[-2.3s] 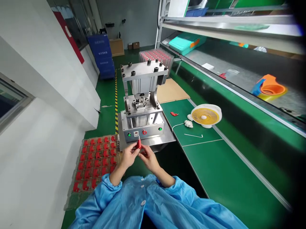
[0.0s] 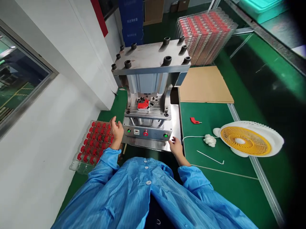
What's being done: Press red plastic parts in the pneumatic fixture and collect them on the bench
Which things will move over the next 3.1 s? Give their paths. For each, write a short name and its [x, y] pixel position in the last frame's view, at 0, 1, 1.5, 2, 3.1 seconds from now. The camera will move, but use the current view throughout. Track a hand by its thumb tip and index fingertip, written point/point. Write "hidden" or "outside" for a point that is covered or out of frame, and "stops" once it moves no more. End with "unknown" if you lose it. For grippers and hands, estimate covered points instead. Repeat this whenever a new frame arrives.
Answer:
left hand: [120, 121]/[117, 116] [117, 116]/[116, 113] [146, 108]/[146, 104] [147, 108]/[146, 103] [147, 108]/[145, 105]
right hand: [169, 139]/[171, 136] [178, 121]/[181, 118] [164, 102]/[166, 98] stops

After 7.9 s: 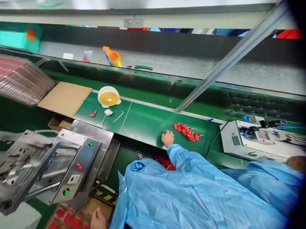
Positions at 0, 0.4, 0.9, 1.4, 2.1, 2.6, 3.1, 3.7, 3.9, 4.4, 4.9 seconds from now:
red plastic part with metal pin: [177, 127] [174, 126] [131, 124] [81, 160] [55, 178] [41, 167] [42, 165] [48, 160] stops
left hand: [100, 209]/[104, 212] [106, 178]/[109, 180] [103, 167]/[105, 169] [78, 170]/[74, 159] [47, 190]/[40, 185] [32, 175]/[32, 172] [31, 172]/[29, 172] [68, 204]/[57, 208] [77, 196]/[66, 201] [60, 208]/[52, 211] [30, 178]/[24, 173]
right hand: [165, 134]/[166, 130] [171, 128]/[173, 127] [133, 129]/[132, 128] [84, 163]/[81, 165] [60, 187]/[56, 186] [76, 164]/[74, 161] [80, 152]/[80, 148] [99, 146]/[99, 142] [99, 145]/[99, 142] [103, 147]/[104, 145] [122, 155]/[123, 156]

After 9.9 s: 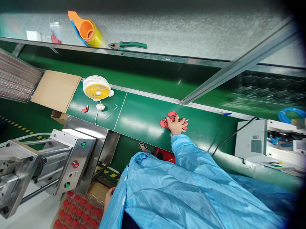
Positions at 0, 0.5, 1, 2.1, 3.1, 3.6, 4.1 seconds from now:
pile of red plastic parts: [174, 123] [140, 118] [137, 120] stops
red plastic part with metal pin: hidden hidden [138, 123] [39, 193] [26, 178] [24, 180] [15, 186]
right hand: [167, 117]/[177, 115] [134, 116]/[142, 112] [136, 126]/[135, 123] [69, 188]/[66, 175] [67, 164]/[72, 155] [80, 150]/[86, 143] [93, 142]/[94, 136]

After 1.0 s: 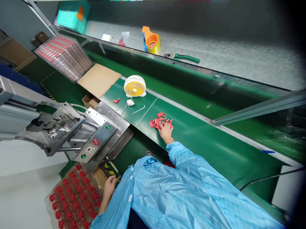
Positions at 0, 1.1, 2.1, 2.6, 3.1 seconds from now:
red plastic part with metal pin: [161, 126] [74, 147] [65, 133] [64, 133] [59, 134]
right hand: [159, 128]/[158, 125] [93, 154]/[92, 144] [95, 135]/[99, 131] [106, 129]/[111, 126] [114, 128]/[116, 124]

